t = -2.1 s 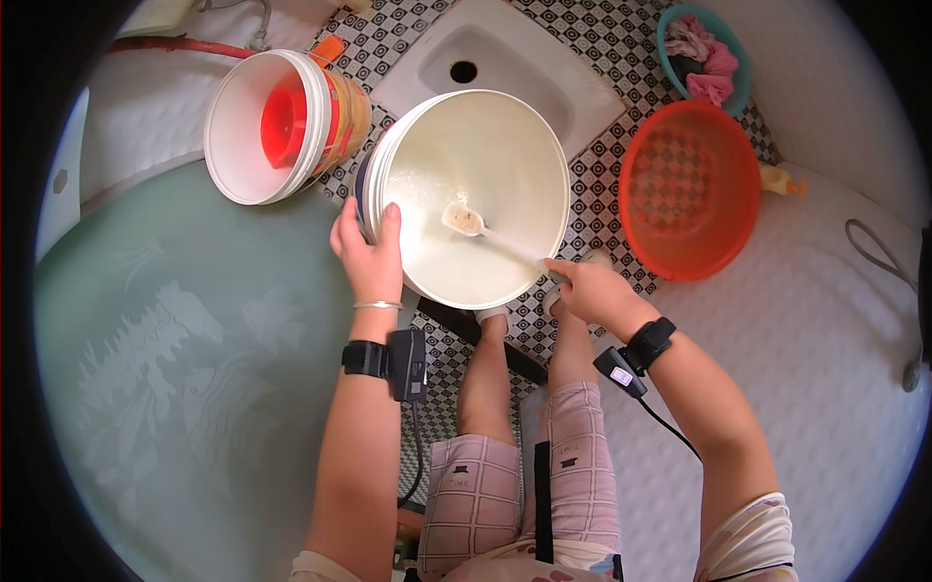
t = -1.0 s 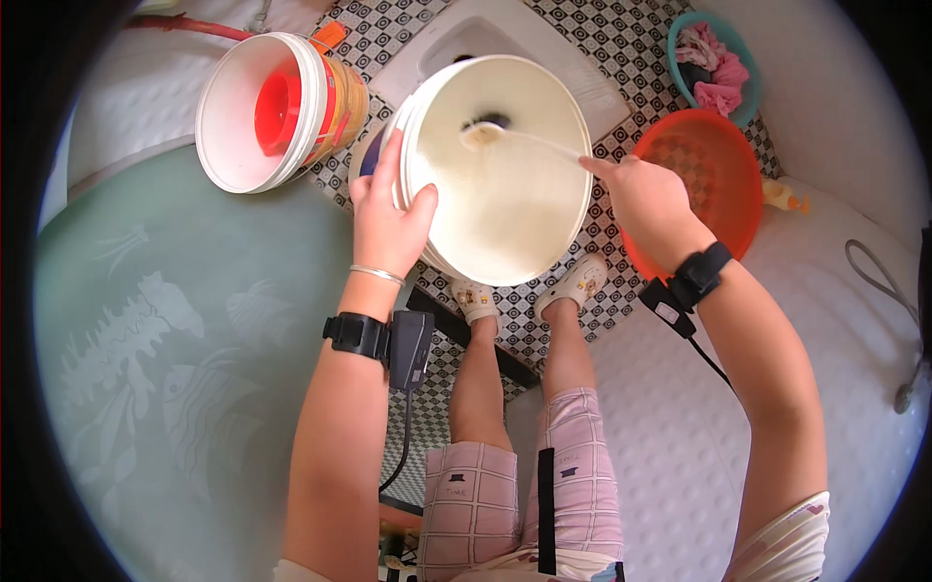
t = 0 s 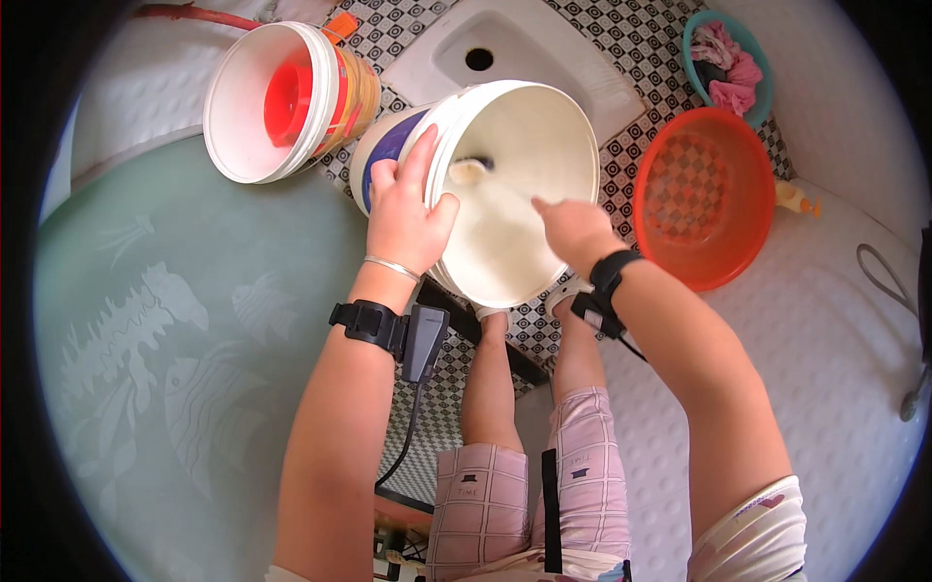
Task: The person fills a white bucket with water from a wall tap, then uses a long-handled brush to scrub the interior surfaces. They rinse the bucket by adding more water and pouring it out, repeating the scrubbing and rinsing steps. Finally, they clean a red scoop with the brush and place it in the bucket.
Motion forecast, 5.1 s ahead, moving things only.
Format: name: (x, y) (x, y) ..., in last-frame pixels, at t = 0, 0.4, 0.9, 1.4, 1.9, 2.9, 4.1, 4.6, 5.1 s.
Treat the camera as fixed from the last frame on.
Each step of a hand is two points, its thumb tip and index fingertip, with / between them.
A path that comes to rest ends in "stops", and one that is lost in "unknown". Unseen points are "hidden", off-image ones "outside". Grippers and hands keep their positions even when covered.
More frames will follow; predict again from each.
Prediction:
white bucket with blue label: (478, 189) (474, 191) (473, 197) (472, 196) (472, 197) (486, 199) (488, 201) (493, 204) (492, 192)
long-handled white scrub brush: (507, 191) (507, 168) (500, 168) (501, 154) (519, 275) (521, 219) (540, 291) (566, 249) (566, 164)
left hand: (436, 202)/(429, 131) (439, 206)/(424, 134) (434, 214)/(420, 143) (434, 219)/(415, 147) (442, 226)/(423, 156) (444, 228)/(429, 156) (460, 231)/(455, 158) (463, 232)/(459, 160) (460, 213)/(450, 139)
right hand: (560, 222)/(539, 204) (573, 207)/(546, 184) (557, 204)/(530, 185) (563, 184)/(531, 163) (581, 298)/(558, 276) (580, 258)/(560, 236) (617, 320)/(595, 296) (645, 295)/(623, 271) (646, 234)/(621, 194)

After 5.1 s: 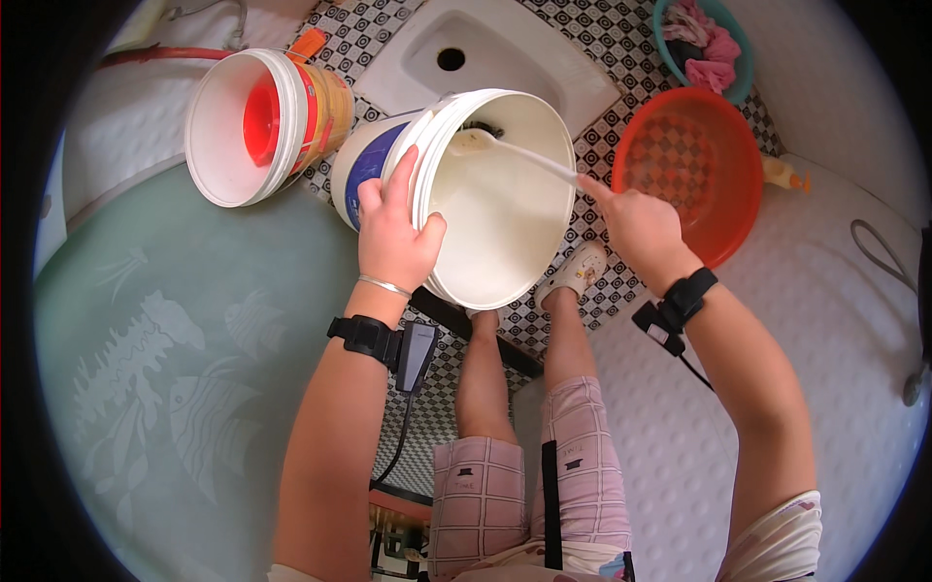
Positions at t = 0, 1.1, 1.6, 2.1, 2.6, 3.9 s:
white bucket with blue label: (456, 194) (458, 194) (455, 192) (465, 173) (467, 154) (461, 160)
long-handled white scrub brush: (533, 157) (507, 201) (487, 198) (507, 196) (552, 111) (587, 65)
left hand: (428, 217)/(410, 147) (431, 214)/(417, 144) (429, 208)/(416, 138) (417, 154)/(414, 93) (403, 137)/(384, 85) (427, 158)/(402, 98)
right hand: (619, 220)/(591, 182) (570, 219)/(550, 201) (551, 212)/(526, 200) (581, 206)/(547, 187) (646, 171)/(610, 131) (737, 117)/(694, 82)

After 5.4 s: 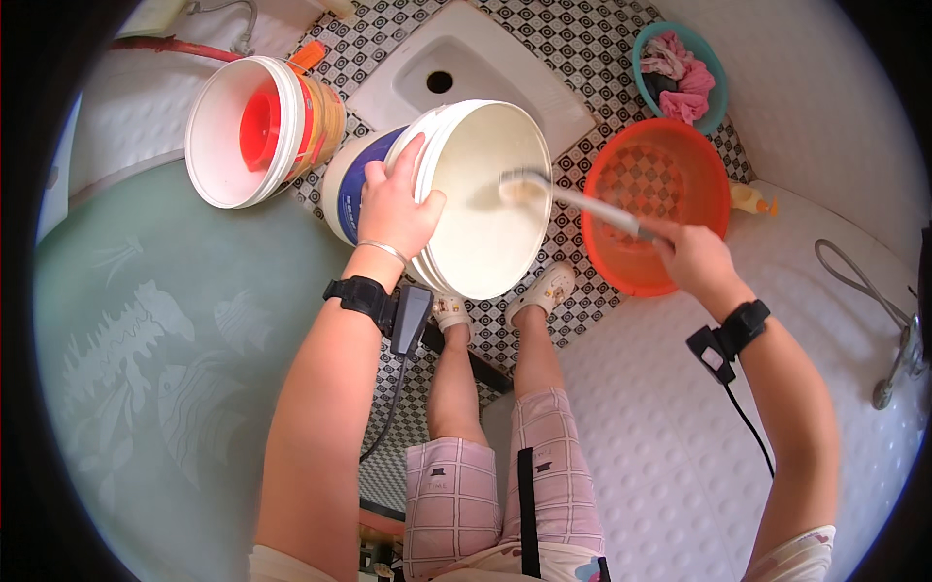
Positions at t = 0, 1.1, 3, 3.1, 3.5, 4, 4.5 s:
white bucket with blue label: (441, 196) (430, 196) (443, 208) (443, 208) (443, 205) (410, 208) (417, 196)
long-handled white scrub brush: (585, 204) (579, 189) (566, 273) (572, 266) (570, 265) (553, 252) (539, 242)
left hand: (424, 195)/(414, 138) (388, 191)/(378, 136) (452, 201)/(450, 141) (453, 201)/(452, 142) (451, 196)/(448, 138) (440, 226)/(441, 169) (493, 207)/(480, 156)
right hand: (661, 251)/(648, 231) (668, 248)/(661, 225) (646, 307)/(633, 286) (649, 301)/(636, 280) (642, 308)/(627, 288) (467, 209)/(452, 203) (583, 271)/(570, 258)

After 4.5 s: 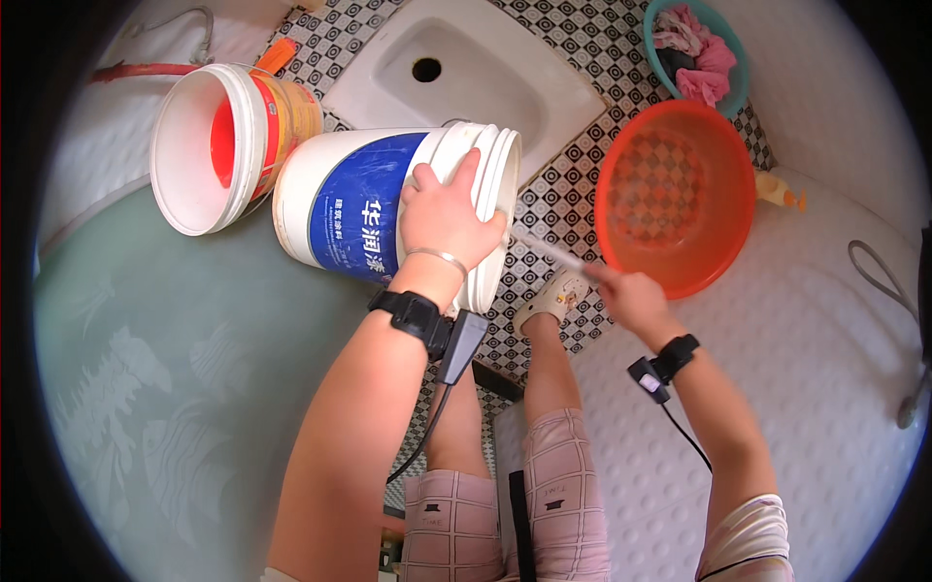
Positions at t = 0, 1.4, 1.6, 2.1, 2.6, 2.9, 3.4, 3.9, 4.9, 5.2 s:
white bucket with blue label: (396, 208) (443, 196) (444, 201) (442, 200) (455, 189) (459, 185) (444, 195) (438, 201) (439, 220) (436, 201)
long-handled white scrub brush: (548, 249) (538, 266) (538, 225) (532, 272) (537, 231) (538, 205) (551, 232) (532, 260) (542, 262) (527, 281)
left hand: (489, 216)/(471, 153) (497, 219)/(494, 166) (490, 210)/(483, 157) (491, 214)/(481, 158) (474, 216)/(455, 157) (479, 278)/(455, 231) (486, 260)/(462, 197) (476, 270)/(452, 207) (487, 245)/(460, 183) (475, 263)/(450, 206)
right hand: (600, 282)/(584, 266) (587, 303)/(576, 290) (582, 274)/(573, 258) (582, 312)/(570, 298) (582, 293)/(572, 267) (582, 256)/(562, 231) (599, 281)/(591, 265) (576, 311)/(567, 293) (586, 311)/(574, 293) (580, 319)/(565, 302)

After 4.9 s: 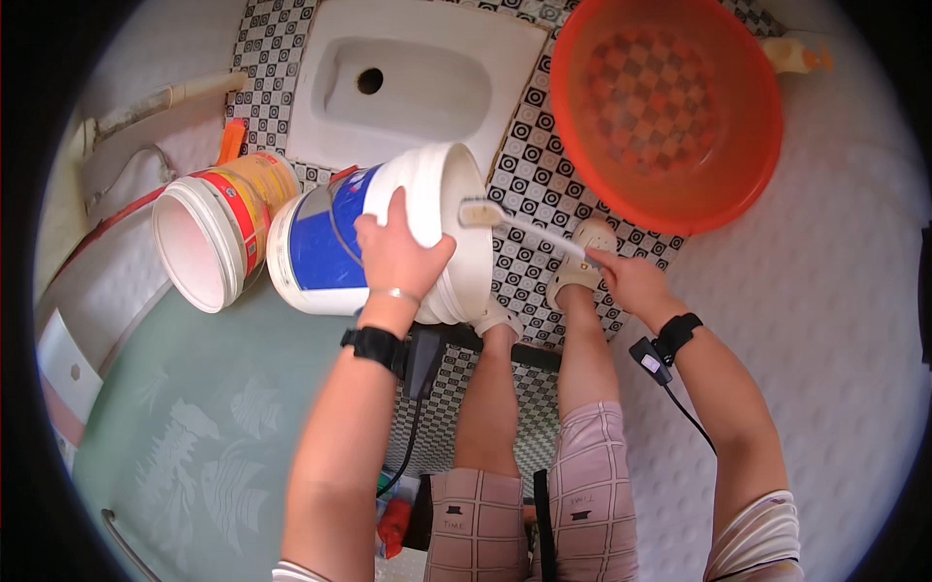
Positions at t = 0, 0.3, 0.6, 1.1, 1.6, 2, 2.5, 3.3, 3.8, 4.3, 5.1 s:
white bucket with blue label: (382, 234) (375, 216) (379, 220) (382, 215) (385, 213) (383, 226) (381, 236) (341, 260) (282, 284) (326, 314) (194, 432)
long-handled white scrub brush: (534, 231) (524, 258) (514, 206) (522, 210) (531, 245) (500, 211) (510, 219) (604, 218) (638, 215) (641, 194) (608, 218)
left hand: (442, 241)/(392, 189) (444, 261)/(389, 216) (446, 273)/(388, 229) (442, 254)/(385, 208) (440, 253)/(380, 209) (447, 290)/(388, 249) (455, 308)/(393, 267) (436, 197)/(335, 170) (406, 236)/(297, 201) (285, 395)/(246, 332) (282, 438)/(249, 383)
right hand: (602, 275)/(585, 256) (597, 286)/(577, 269) (590, 244)/(573, 227) (592, 253)/(579, 237) (598, 284)/(584, 268) (569, 246)/(557, 232) (581, 255)/(569, 240) (664, 314)/(656, 276) (691, 336)/(695, 288) (684, 353)/(694, 294) (653, 463)/(689, 379)

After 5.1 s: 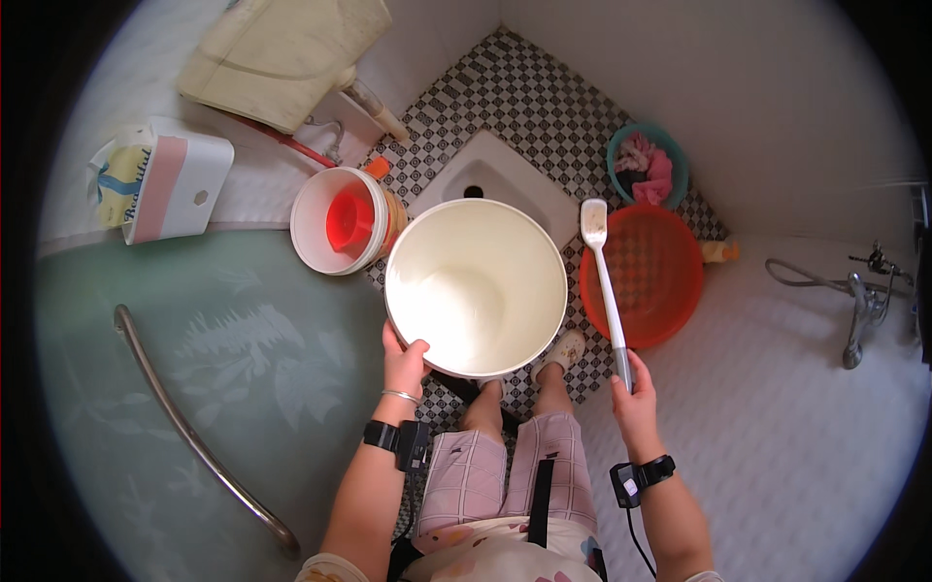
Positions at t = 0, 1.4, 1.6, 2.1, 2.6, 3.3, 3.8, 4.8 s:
white bucket with blue label: (476, 288) (474, 353) (494, 376) (516, 427) (465, 454) (415, 448) (430, 436) hidden
long-handled white scrub brush: (607, 291) (577, 315) (589, 355) (593, 387) (552, 403) (546, 398) (577, 330) (542, 178)
left hand: (425, 344)/(398, 313) (459, 397)/(438, 375) (465, 410)/(446, 386) (464, 439)/(450, 414) (413, 443)/(420, 420) (434, 440)/(431, 422) (528, 372)/(517, 357) (552, 243)/(547, 231)
right hand: (612, 379)/(624, 352) (589, 391)/(597, 373) (580, 427)/(589, 411) (579, 440)/(588, 429) (546, 450)/(551, 440) (541, 447)/(548, 436) (579, 390)/(585, 377) (559, 260)/(569, 229)

